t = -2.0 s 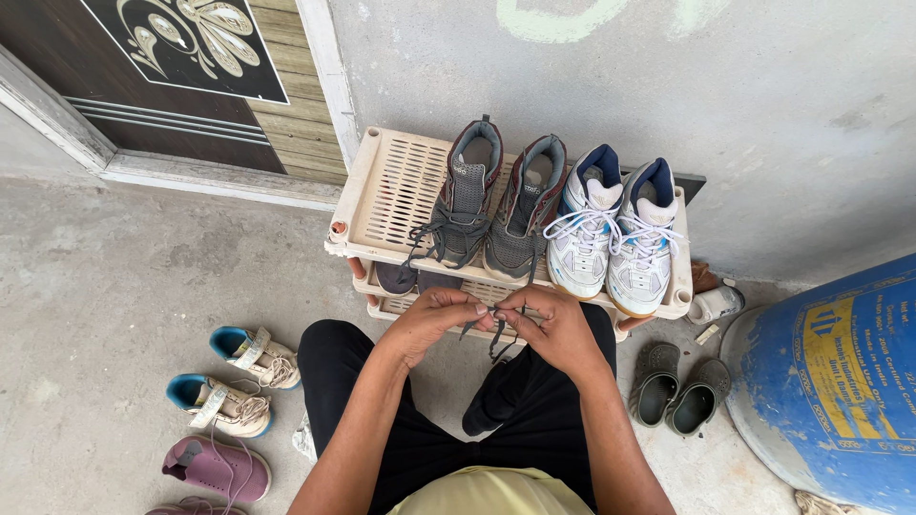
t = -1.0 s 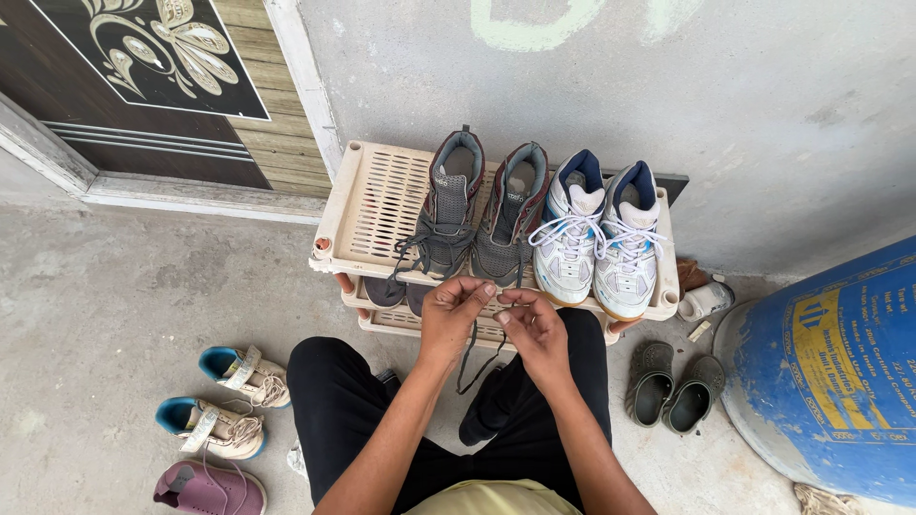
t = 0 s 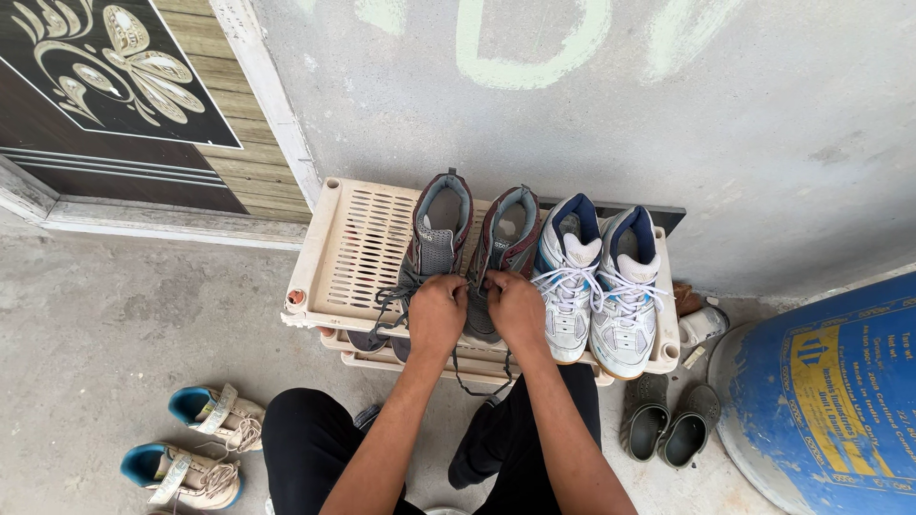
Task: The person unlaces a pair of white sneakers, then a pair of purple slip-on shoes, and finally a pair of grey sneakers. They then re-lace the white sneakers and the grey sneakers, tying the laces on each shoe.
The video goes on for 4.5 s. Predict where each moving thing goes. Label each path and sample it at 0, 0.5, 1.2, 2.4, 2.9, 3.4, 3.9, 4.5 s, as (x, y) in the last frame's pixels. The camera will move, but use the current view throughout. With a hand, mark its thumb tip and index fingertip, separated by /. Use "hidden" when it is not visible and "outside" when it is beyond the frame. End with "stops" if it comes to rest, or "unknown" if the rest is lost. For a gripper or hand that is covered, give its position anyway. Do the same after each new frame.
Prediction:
grey shoelace: (479, 295) (479, 287) (485, 282) (444, 344) (451, 344) (469, 348) (485, 360) (520, 255)
grey and maroon sneaker: (502, 255) (502, 255) (501, 248) (490, 275) (483, 272) (483, 272) (483, 272) (487, 257)
left hand: (462, 286)/(463, 279) (469, 285)/(469, 283) (485, 296)/(470, 267) (446, 380)/(462, 353) (443, 369)/(469, 349) (465, 379)/(480, 400) (456, 386)/(455, 391) (497, 338)/(502, 311)
right hand: (494, 284)/(488, 273) (487, 286)/(484, 273) (493, 272)/(493, 267) (485, 282)/(489, 263) (511, 224)/(516, 215) (490, 212)/(504, 219) (552, 150)/(549, 160) (544, 165)/(537, 180)

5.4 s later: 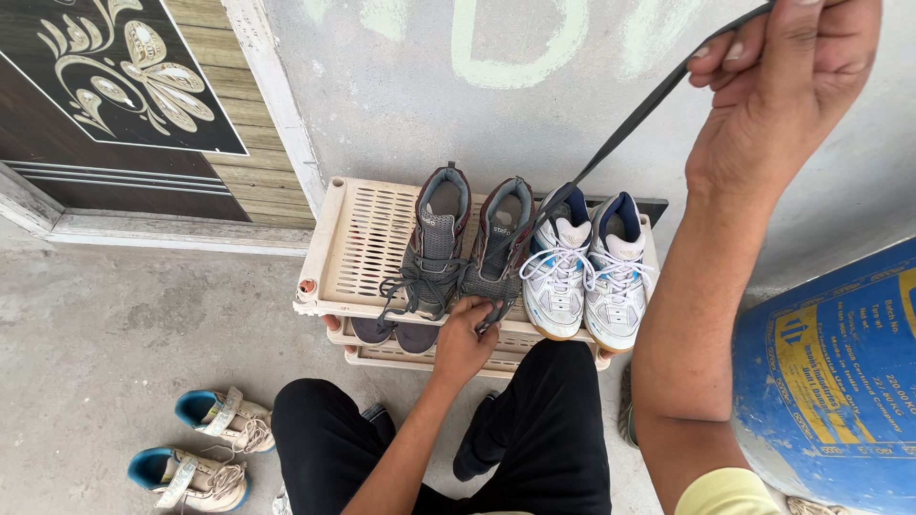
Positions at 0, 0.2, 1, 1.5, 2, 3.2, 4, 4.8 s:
grey shoelace: (587, 169) (601, 182) (482, 331) (490, 316) (492, 316) (564, 256) (615, 243) (596, 259)
left hand: (493, 327)/(492, 306) (473, 329)/(459, 300) (464, 282)/(474, 281) (482, 297)/(482, 285) (489, 299)/(491, 285) (537, 294)/(543, 258) (550, 285)/(564, 282) (512, 280)/(512, 278)
right hand: (799, 1)/(766, 14) (691, 67)/(674, 95) (508, 317)/(492, 291) (505, 307)/(508, 300) (506, 302)/(504, 291) (605, 215)/(605, 214) (720, 180)/(720, 183) (747, 223)/(746, 224)

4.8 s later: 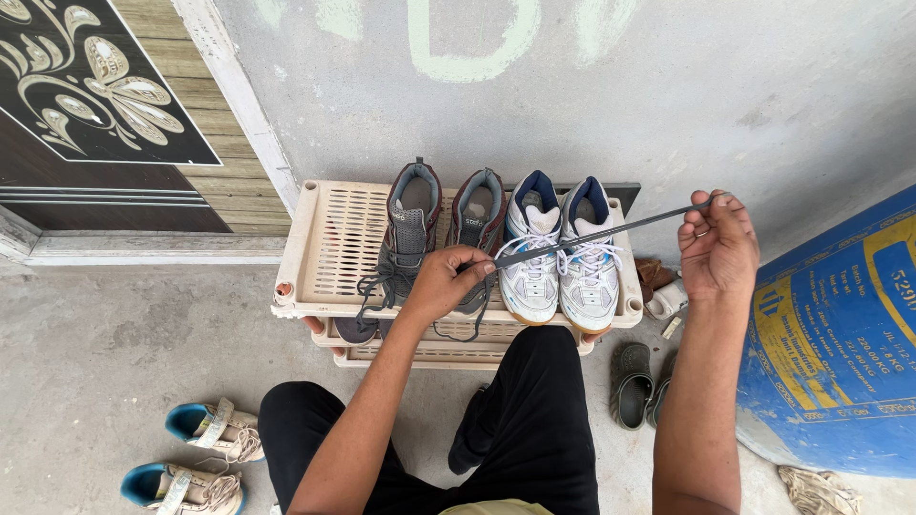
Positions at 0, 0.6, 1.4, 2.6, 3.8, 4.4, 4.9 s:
grey shoelace: (572, 242) (522, 251) (513, 223) (491, 246) (458, 261) (456, 257) (493, 220)
grey and maroon sneaker: (474, 230) (474, 230) (474, 230) (470, 252) stops
left hand: (492, 268)/(492, 266) (505, 269)/(506, 265) (498, 234)/(496, 236) (481, 339)/(473, 300) (451, 324)/(434, 304) (440, 308)/(430, 304) (469, 337)/(474, 316)
right hand: (717, 197)/(716, 198) (508, 278)/(502, 248) (547, 212)/(553, 194) (501, 189)/(495, 205) (471, 215)/(465, 227) (466, 217)/(460, 228) (502, 143)/(493, 159)

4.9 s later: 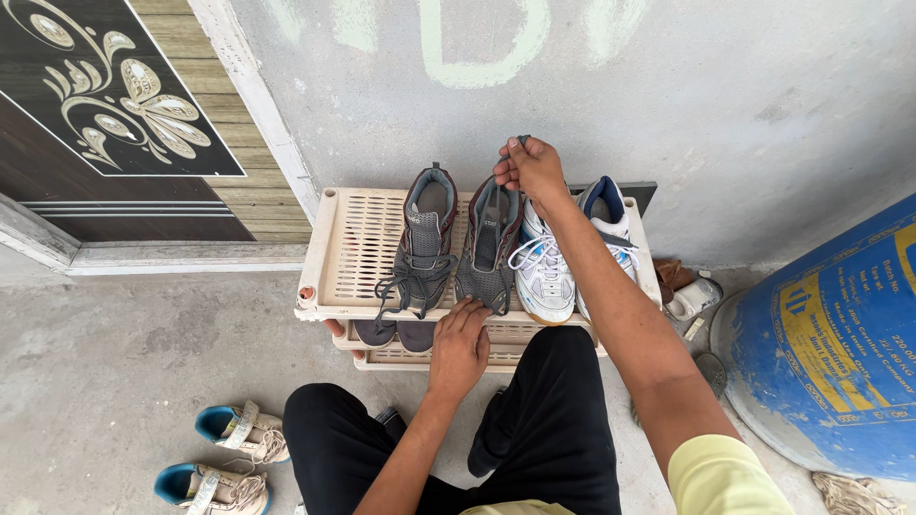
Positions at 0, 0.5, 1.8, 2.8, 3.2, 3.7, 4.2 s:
grey shoelace: (504, 215) (508, 151) (521, 161) (566, 156) (583, 167) (545, 130) (493, 340)
left hand: (484, 331)/(487, 309) (489, 328)/(492, 296) (491, 305)/(490, 288) (481, 283)/(461, 255) (479, 283)/(463, 258) (478, 286)/(473, 280) (494, 293)/(494, 280)
right hand: (511, 139)/(502, 155) (535, 73)/(523, 89) (557, 112)/(543, 128) (653, 89)/(627, 101) (676, 98)/(652, 114) (582, 45)/(568, 57) (505, 313)/(490, 312)

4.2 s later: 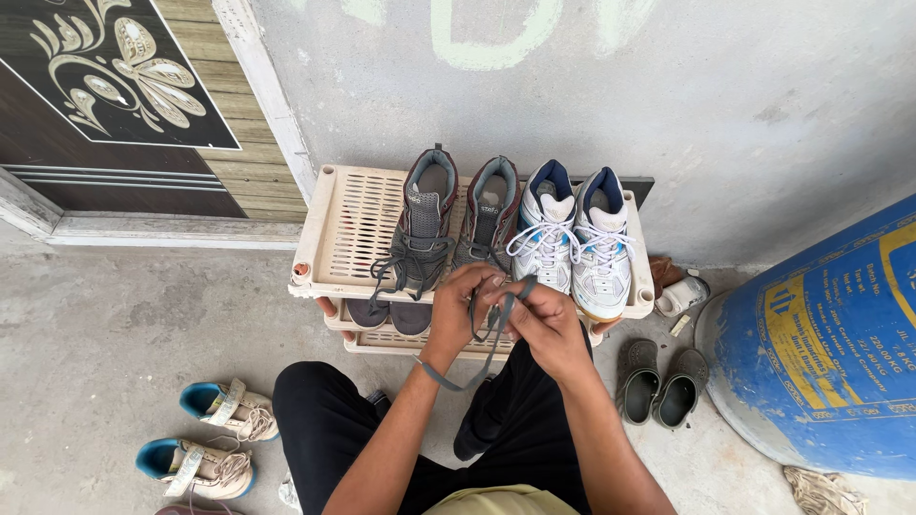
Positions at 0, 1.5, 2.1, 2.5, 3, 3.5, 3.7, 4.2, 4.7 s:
grey shoelace: (495, 326) (552, 79) (601, 208) (589, 207) (450, 220) (349, 273) (368, 284) (427, 298) (447, 247)
left hand: (497, 280)/(498, 266) (489, 291)/(486, 272) (495, 247)/(483, 220) (490, 195)/(490, 200) (401, 160)/(415, 145) (276, 280)/(322, 257) (286, 291)/(331, 273) (414, 337)/(446, 346) (419, 225)/(422, 254)
right hand: (509, 299)/(493, 298) outside (636, 196)/(619, 200) (603, 196)/(591, 194) (533, 192)/(529, 184) (516, 220)/(519, 170) (517, 203)/(512, 187) (474, 171)/(474, 136) (488, 232)/(475, 245)

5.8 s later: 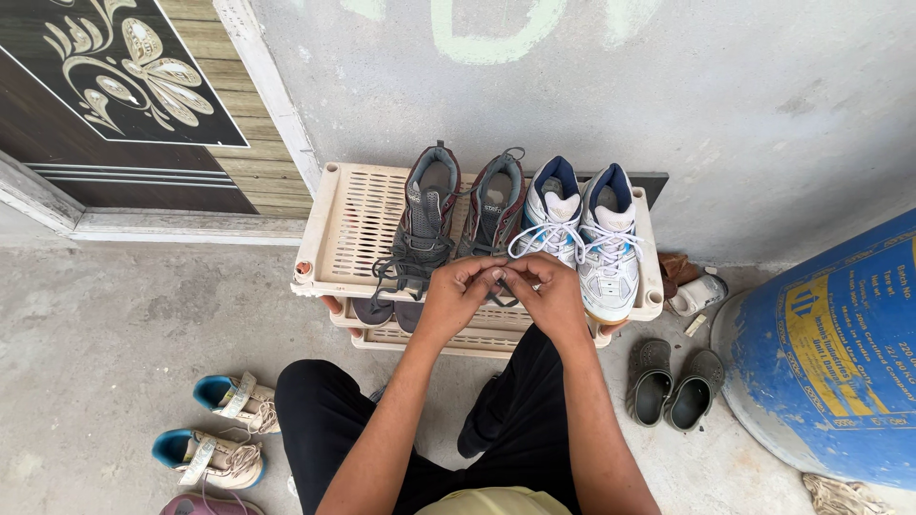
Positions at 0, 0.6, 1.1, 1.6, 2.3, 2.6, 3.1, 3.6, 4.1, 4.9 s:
grey shoelace: (499, 286) (496, 266) (489, 256) (487, 262) (482, 250) (459, 212) (463, 244) (449, 266) (482, 216) (467, 233)
grey and maroon sneaker: (492, 217) (492, 217) (492, 217) (492, 217) (477, 228) (473, 238) (479, 233) stops
left hand: (500, 273)/(506, 259) (480, 242)/(485, 227) (479, 250)/(484, 240) (482, 252)/(486, 243) (470, 242)/(472, 235) (426, 148)/(426, 144) (438, 157)/(438, 157) (422, 176)/(423, 178) (416, 181)/(419, 181) (451, 209)/(453, 210)
right hand: (507, 274)/(508, 267) (513, 247)/(509, 234) (497, 255)/(514, 235) (498, 263)/(514, 236) (481, 269)/(504, 223) (478, 271)/(503, 227) (467, 328)/(478, 291) (479, 316)/(478, 308) (528, 237)/(547, 221) (468, 245)/(474, 237)

